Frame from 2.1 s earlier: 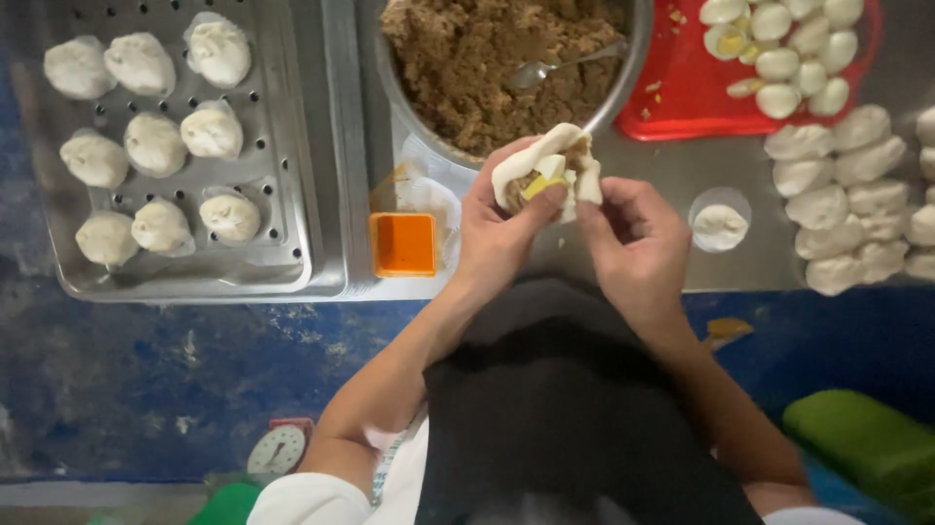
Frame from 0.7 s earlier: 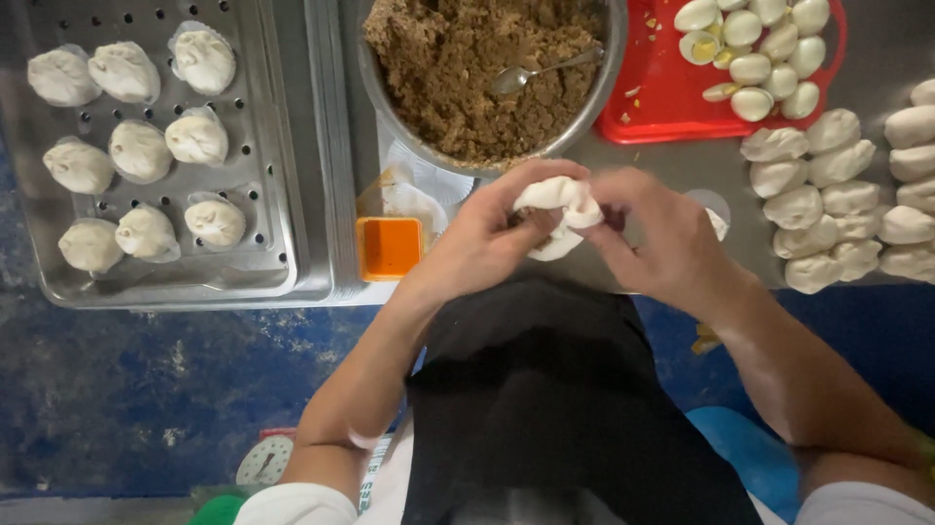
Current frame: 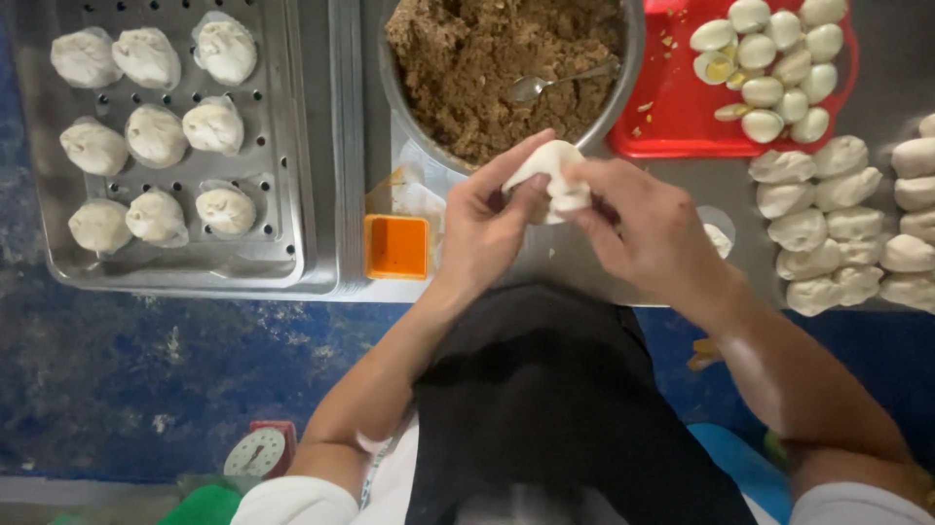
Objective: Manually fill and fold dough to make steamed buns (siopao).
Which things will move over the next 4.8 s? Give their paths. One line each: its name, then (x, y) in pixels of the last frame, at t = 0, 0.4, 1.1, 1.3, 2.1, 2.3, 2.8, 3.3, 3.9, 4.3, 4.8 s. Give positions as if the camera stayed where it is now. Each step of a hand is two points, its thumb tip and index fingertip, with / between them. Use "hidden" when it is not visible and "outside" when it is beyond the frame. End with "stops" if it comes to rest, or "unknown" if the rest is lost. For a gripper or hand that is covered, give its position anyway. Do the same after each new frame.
filled white dough bun: (551, 181) (549, 167) (539, 189) (542, 198) (546, 186) (545, 167) (545, 173) (511, 169) (470, 256) (487, 242) (617, 232)
white paper liner: hidden hidden hidden hidden hidden hidden hidden hidden (451, 254) (468, 235) (623, 226)
left hand: (541, 182)/(548, 135) (516, 178)/(533, 127) (485, 223)/(533, 143) (495, 213)/(546, 145) (495, 135)/(571, 129) (462, 129)/(545, 125) (496, 164)/(550, 127) (434, 169)/(505, 127) (302, 254)/(333, 210) (432, 230)/(464, 226) (439, 199)/(470, 204)
right hand: (571, 212)/(585, 168) (565, 190)/(578, 172) (581, 209)/(570, 178) (573, 209)/(584, 184) (575, 197)/(582, 172) (577, 187)/(591, 167) (569, 193)/(574, 164) (524, 219)/(532, 156) (477, 270)/(466, 243) (490, 261)/(481, 228) (598, 253)/(624, 215)

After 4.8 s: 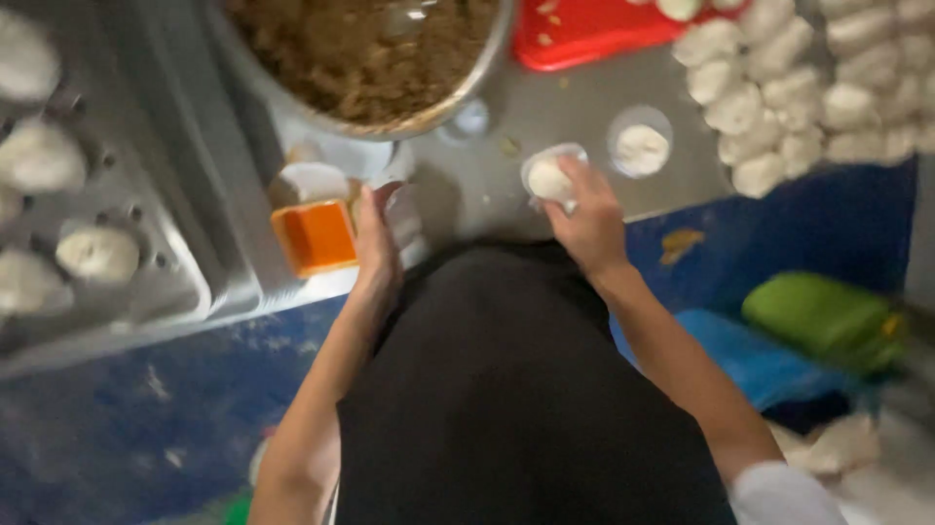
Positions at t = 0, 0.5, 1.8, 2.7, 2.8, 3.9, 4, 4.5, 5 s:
filled white dough bun: (551, 178) (564, 195) stops
white dough piece for a bun: (733, 109) (726, 105) (468, 204) (460, 227) (456, 237) (358, 214) (349, 221) (297, 195) (276, 111)
metal spoon: (426, 24) (426, 24) (426, 24) (426, 24) (426, 24) (397, 68) (385, 66) (346, 150) (325, 115)
white paper liner: (554, 171) (563, 189) stops
left hand: (357, 193)/(394, 186) (372, 191)/(379, 177) (346, 76)/outside (474, 234)/(490, 206) (467, 243)/(476, 227) (357, 207)/(377, 191) (349, 211)/(367, 195) (301, 182)/(315, 171) (251, 92)/(289, 77)
right hand: (535, 208)/(551, 159) (714, 117)/(749, 86) (446, 86)/outside (508, 131)/(496, 118) (526, 28)/(520, 24) (406, 76)/(418, 71) (395, 75)/(402, 71) (352, 154)/(355, 159) (349, 148)/(326, 111)

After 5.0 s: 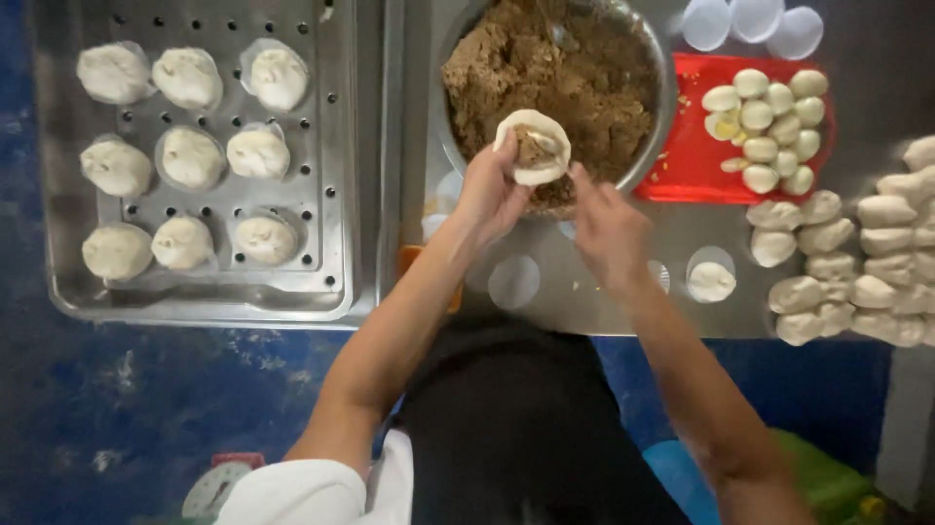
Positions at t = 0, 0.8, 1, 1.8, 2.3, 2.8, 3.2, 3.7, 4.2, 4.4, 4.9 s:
white dough piece for a bun: (532, 147) (594, 144) (608, 143) (605, 154) (603, 157) (570, 178) (593, 214) (609, 252) (640, 222) (645, 225) (650, 197)
metal spoon: (565, 162) (673, 140) (682, 140) (685, 156) (669, 162) (663, 145) stops
boiled egg piece: (723, 125) (723, 125) (723, 125) (723, 125) (723, 125) (736, 116) (723, 126) (624, 237) (610, 225) (603, 229) (601, 204)
boiled egg wedge: hidden hidden hidden hidden hidden hidden (748, 118) (785, 112) stops
left hand: (506, 126)/(535, 124) (609, 146)/(591, 121) (605, 140)/(595, 118) (584, 136)/(595, 124) (600, 147)/(599, 133) (571, 166)/(569, 155) (597, 203)/(594, 191) (606, 233)/(612, 235) (648, 222)/(638, 203) (656, 228)/(644, 203) (664, 204)/(653, 174)
right hand: (581, 193)/(577, 161) (680, 170)/(676, 144) (693, 174)/(689, 145) (700, 179)/(692, 154) (681, 182)/(672, 163) (768, 104)/(776, 94) (740, 122)/(747, 120) (668, 222)/(658, 214) (666, 244)/(671, 224) (676, 247)/(677, 230) (717, 214)/(719, 197)

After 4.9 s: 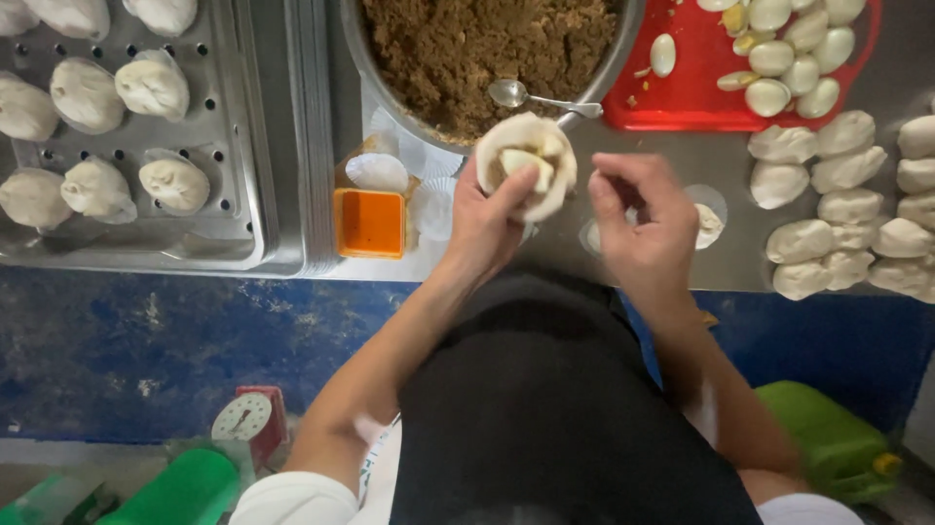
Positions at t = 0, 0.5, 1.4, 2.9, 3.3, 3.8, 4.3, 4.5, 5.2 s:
white dough piece for a bun: (526, 166) (558, 163) (573, 196) (568, 172) (574, 174) (563, 195) (556, 174) (561, 169) (550, 186)
boiled egg piece: (526, 166) (558, 173) (575, 192) hidden hidden hidden hidden hidden hidden
left hand: (537, 175)/(534, 137) (566, 175)/(557, 138) (569, 200)/(587, 156) (530, 172)/(560, 129) (540, 166)/(575, 138) (523, 178)/(570, 156) (509, 132)/(555, 130) (521, 137)/(566, 134) (518, 154)/(560, 147)
right hand: (591, 187)/(593, 166) (595, 185)/(609, 164) (600, 208)/(608, 181) (581, 194)/(595, 166) (578, 194)/(587, 162) (580, 199)/(597, 173) (588, 182)/(598, 167) (577, 186)/(590, 161) (567, 196)/(568, 178)

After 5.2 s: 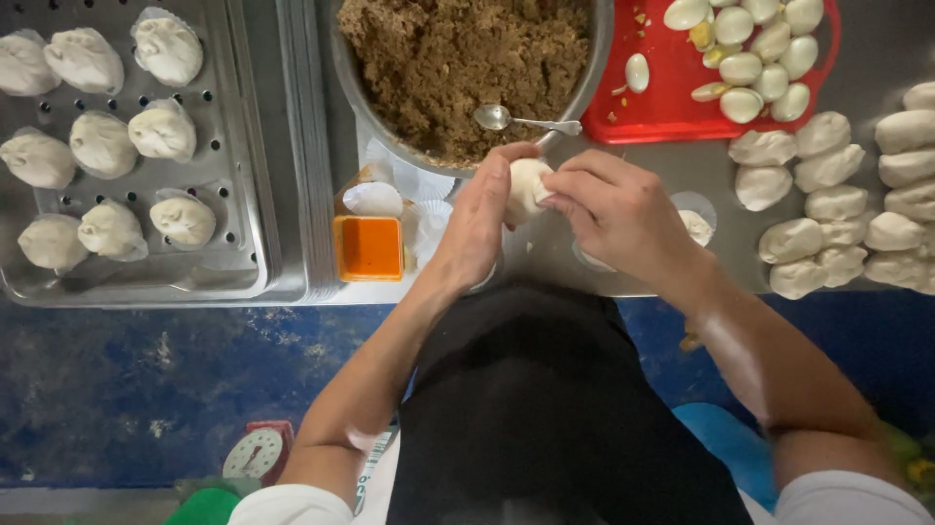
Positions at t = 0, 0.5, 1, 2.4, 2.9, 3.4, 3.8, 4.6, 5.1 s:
white dough piece for a bun: (527, 190) (517, 182) (467, 247) (643, 166) stops
white dough piece for a bun: (763, 185) (763, 185) (763, 185) (740, 204) (549, 147) (462, 204) (448, 220) (411, 174) (426, 101)
metal spoon: (526, 121) (526, 121) (526, 121) (526, 121) (526, 121) (526, 121) (515, 99) (467, 135) (465, 104)
white paper liner: hidden hidden (453, 250) (647, 159) stops
left hand: (495, 162)/(538, 154) (460, 161)/(504, 132) (406, 283)/(424, 269) (482, 182)/(529, 187) (508, 63)/(587, 12) (436, 111)/(497, 95) (469, 248)/(480, 237) (420, 185)/(421, 172) (403, 107)/(429, 92)
right hand: (546, 199)/(546, 182) (511, 237)/(522, 149) (470, 269)/(445, 250) (758, 208)/(765, 195) (529, 101)/(591, 22) (487, 207)/(482, 164) (525, 108)/(531, 95) (482, 141)/(479, 150) (498, 133)/(482, 113)

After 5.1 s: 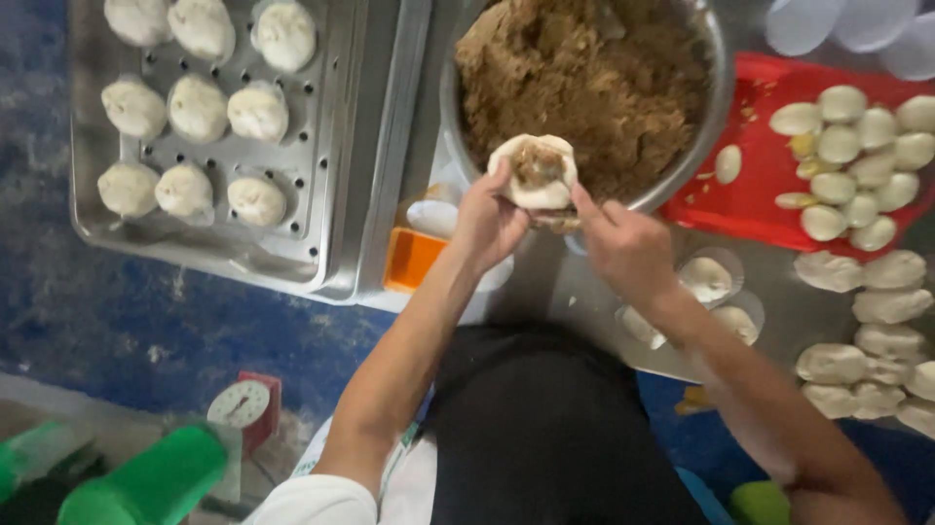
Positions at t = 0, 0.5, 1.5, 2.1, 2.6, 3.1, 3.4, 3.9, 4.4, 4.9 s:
white dough piece for a bun: (533, 171) (509, 170) (560, 198) (610, 216) (607, 222) (608, 208) (609, 209) (620, 224) (637, 209) (652, 247)
metal spoon: (570, 185) (589, 200) (624, 163) stops
boiled egg wedge: (728, 163) (728, 163) (731, 162) (789, 241) (691, 220) (632, 217) (623, 218) (635, 227) (642, 214) (649, 245)
left hand: (503, 159)/(531, 147) (483, 164)/(504, 145) (565, 214)/(561, 170) (601, 199)/(616, 181) (602, 208)/(614, 191) (616, 211)/(614, 173) (629, 228)/(617, 176) (630, 248)/(629, 187) (644, 244)/(640, 173) (653, 272)/(664, 205)
right hand: (592, 219)/(581, 193) (623, 208)/(602, 210) (721, 169)/(743, 166) (772, 252)/(766, 210) (684, 220)/(681, 214) (638, 237)/(657, 220) (637, 248)/(653, 223) (651, 232)/(664, 221) (678, 243)/(694, 235) (696, 260)/(714, 245)

